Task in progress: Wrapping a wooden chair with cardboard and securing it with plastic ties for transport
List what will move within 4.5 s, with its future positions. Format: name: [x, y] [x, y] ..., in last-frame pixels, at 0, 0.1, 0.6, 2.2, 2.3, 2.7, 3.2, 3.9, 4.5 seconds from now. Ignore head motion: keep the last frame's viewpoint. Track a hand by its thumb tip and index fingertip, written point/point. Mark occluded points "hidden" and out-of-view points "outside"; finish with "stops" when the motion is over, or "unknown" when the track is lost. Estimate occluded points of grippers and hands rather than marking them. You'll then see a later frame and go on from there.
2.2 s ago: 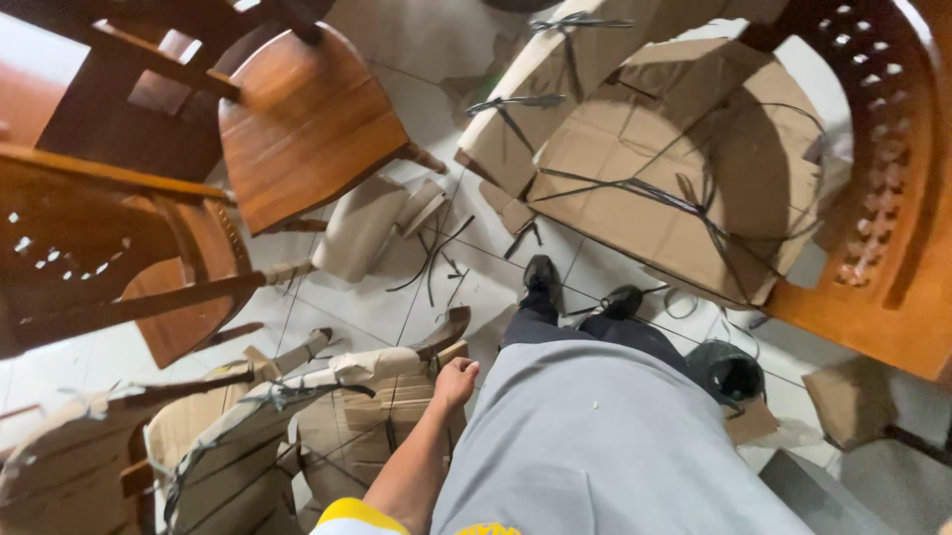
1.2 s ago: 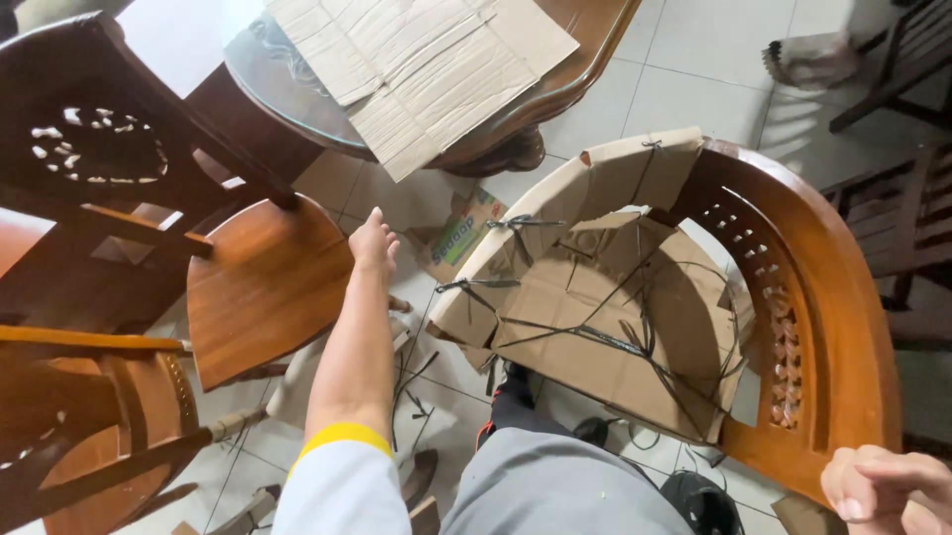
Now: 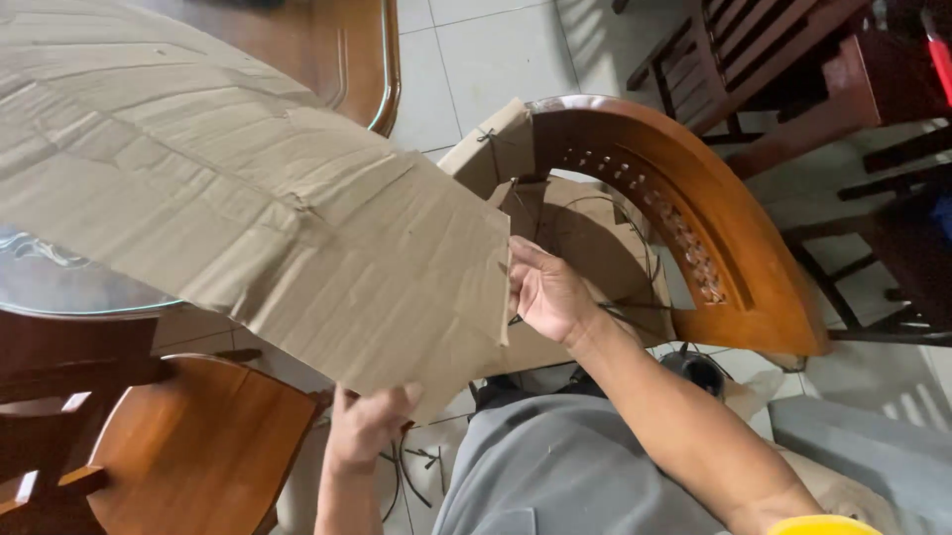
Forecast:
large creased cardboard sheet: [223, 186] [275, 202] [797, 127] [927, 196] [902, 208] [840, 215] [809, 185] [797, 177] [808, 202]
left hand: [411, 392]/[411, 371] [473, 399]/[464, 392] [614, 326]/[611, 327] unknown
right hand: [517, 245]/[504, 236] [539, 252]/[547, 232] [902, 250]/[948, 208] outside outside [801, 384]/[782, 385] [828, 341]/[838, 345] [901, 270]/[906, 252] [918, 356]/[932, 350]

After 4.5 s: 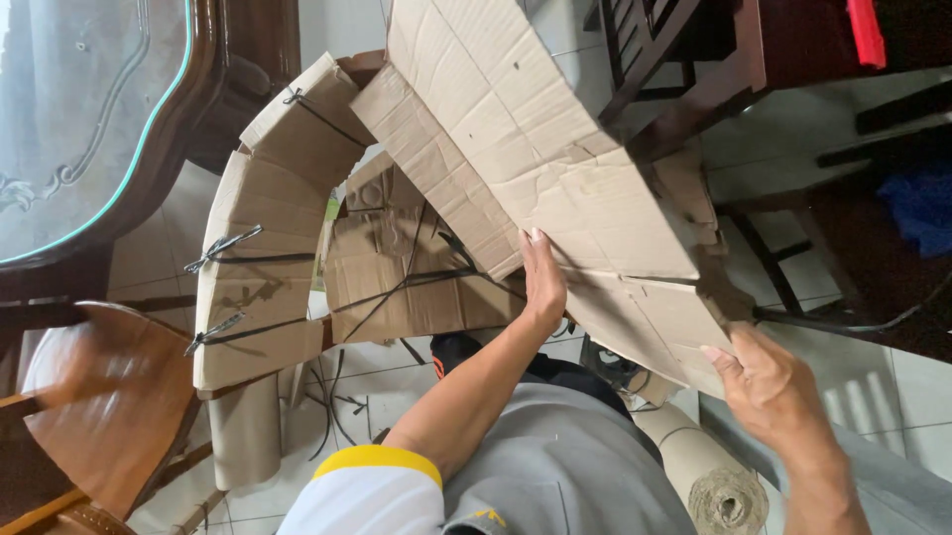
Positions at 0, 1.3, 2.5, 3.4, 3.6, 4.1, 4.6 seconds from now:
large creased cardboard sheet: [543, 186] [530, 150] [539, 162] [532, 139] [537, 137] [519, 138] [524, 133]
left hand: [534, 234]/[519, 230] [632, 196]/[551, 172] [639, 255]/[573, 203] [641, 202]/[565, 201] [631, 209]/[568, 206] [615, 206]/[549, 198] [623, 212]/[573, 204]
right hand: [710, 359]/[727, 355] [650, 251]/[665, 232] [613, 294]/[629, 289] [613, 300]/[635, 289] [618, 298]/[646, 265] [531, 159]/[556, 93] [545, 151]/[573, 79]

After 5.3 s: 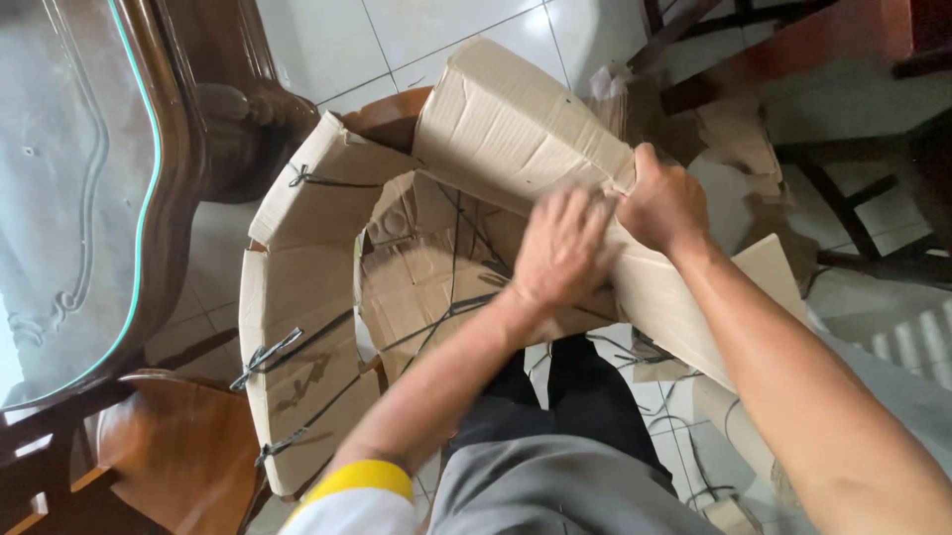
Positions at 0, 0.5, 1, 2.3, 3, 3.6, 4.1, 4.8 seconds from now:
large creased cardboard sheet: [580, 186] [600, 181] [606, 185] [585, 202] [601, 185] [609, 193] [616, 198] [620, 191]
left hand: [605, 235]/[625, 199] [548, 144]/[540, 105] [564, 190]/[609, 128] [553, 183]/[555, 136] [476, 160]/[497, 139] [512, 167]/[540, 146] [540, 179]/[571, 171] [612, 263]/[623, 261]
right hand: [607, 191]/[641, 169] [610, 197]/[644, 169] [598, 195]/[632, 168] [610, 202]/[649, 161] [626, 209]/[670, 173] [620, 210]/[666, 170] [620, 207]/[664, 168] [619, 201]/[663, 161]

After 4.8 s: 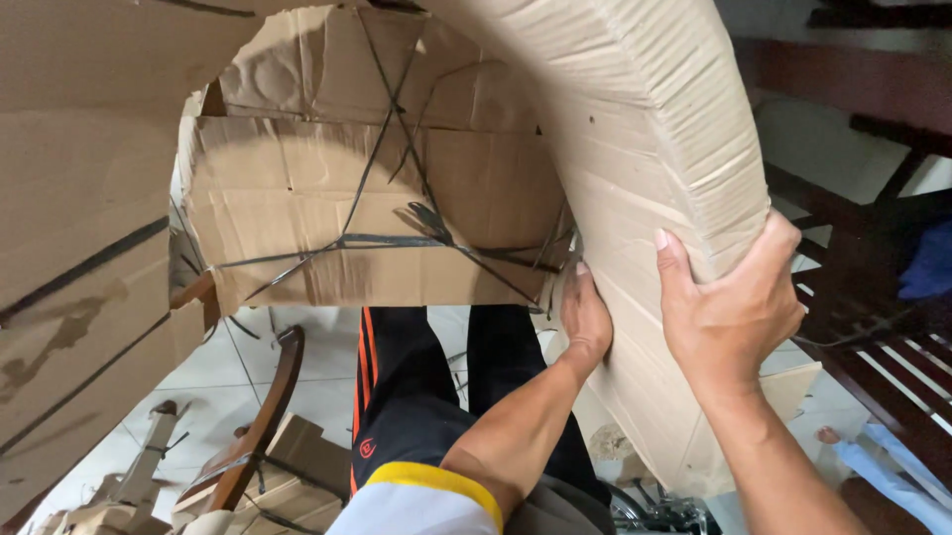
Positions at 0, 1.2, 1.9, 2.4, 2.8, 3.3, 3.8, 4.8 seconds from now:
large creased cardboard sheet: [640, 193] [641, 203] [653, 217] [664, 223] [653, 219] [651, 213] [644, 211] [647, 192]
left hand: [574, 264]/[579, 257] [561, 317]/[568, 328] [592, 275]/[599, 268] [589, 256]/[594, 298] [595, 246]/[609, 268] [591, 251]/[611, 252] [565, 231]/[577, 220] [552, 117]/[602, 100]

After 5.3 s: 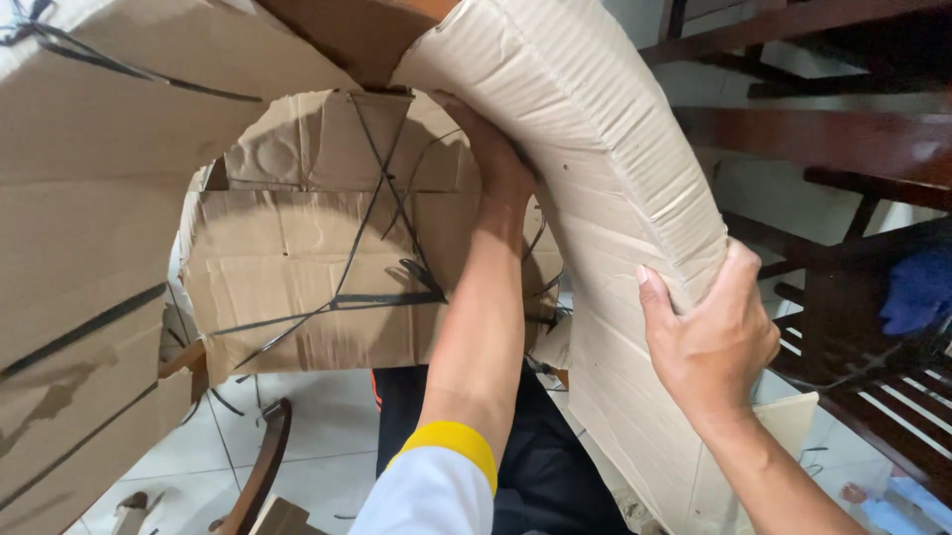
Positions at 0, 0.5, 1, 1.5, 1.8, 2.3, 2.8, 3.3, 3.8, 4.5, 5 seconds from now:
large creased cardboard sheet: [617, 230] [625, 239] [647, 223] [655, 248] [662, 275] [669, 245] [688, 256] [711, 266] [638, 231] [668, 251] [653, 269]
left hand: [432, 99]/[494, 61] [503, 118]/[513, 111] [784, 451]/[680, 364] [751, 435]/[649, 359] [753, 449]/[658, 378] [743, 434]/[659, 370] [741, 434]/[664, 378] [750, 435]/[669, 375] [721, 430]/[657, 378] [777, 453]/[690, 375] [655, 463]/[650, 408]
right hand: [647, 274]/[724, 250] [641, 282]/[713, 249] [650, 288]/[712, 249] [919, 516]/[884, 372] [697, 495]/[721, 446] [674, 460]/[703, 434] [687, 478]/[713, 454] [760, 514]/[748, 460] outside unknown

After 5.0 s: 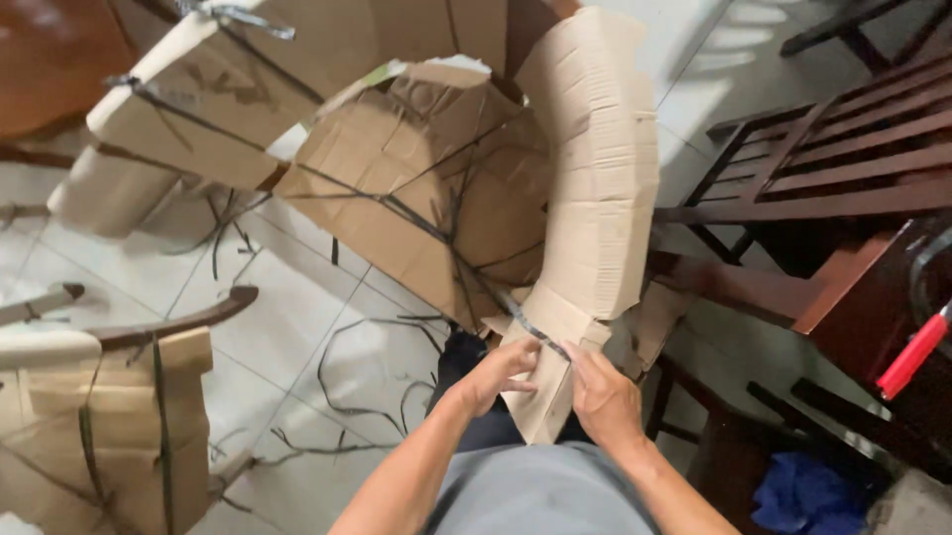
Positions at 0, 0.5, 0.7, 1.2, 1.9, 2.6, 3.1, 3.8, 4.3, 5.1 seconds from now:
large creased cardboard sheet: [595, 223] [587, 222] [590, 221] [601, 240] [610, 246] [595, 246] [605, 244] [590, 236] [601, 244] [590, 273]
black plastic tie strip: [535, 330] [520, 348] [515, 350] [515, 352] [497, 357] [500, 346] [499, 343] [518, 347] [514, 331] [545, 354]
left hand: [530, 358]/[545, 343] [510, 350]/[505, 331] [521, 346]/[518, 336] [514, 318]/[501, 320] [501, 321]/[504, 317] [517, 288]/[529, 318] [515, 298]/[526, 320] [512, 312]/[516, 306] [512, 320]/[498, 311] [525, 283]/[523, 314]
right hand: [580, 371]/[564, 344] [565, 391]/[548, 355] [565, 384]/[546, 356] [573, 386]/[548, 359] [571, 384]/[548, 362] [567, 376]/[542, 359] [557, 374]/[540, 357] [555, 374]/[537, 353] [554, 370]/[537, 351] [559, 397]/[571, 381]

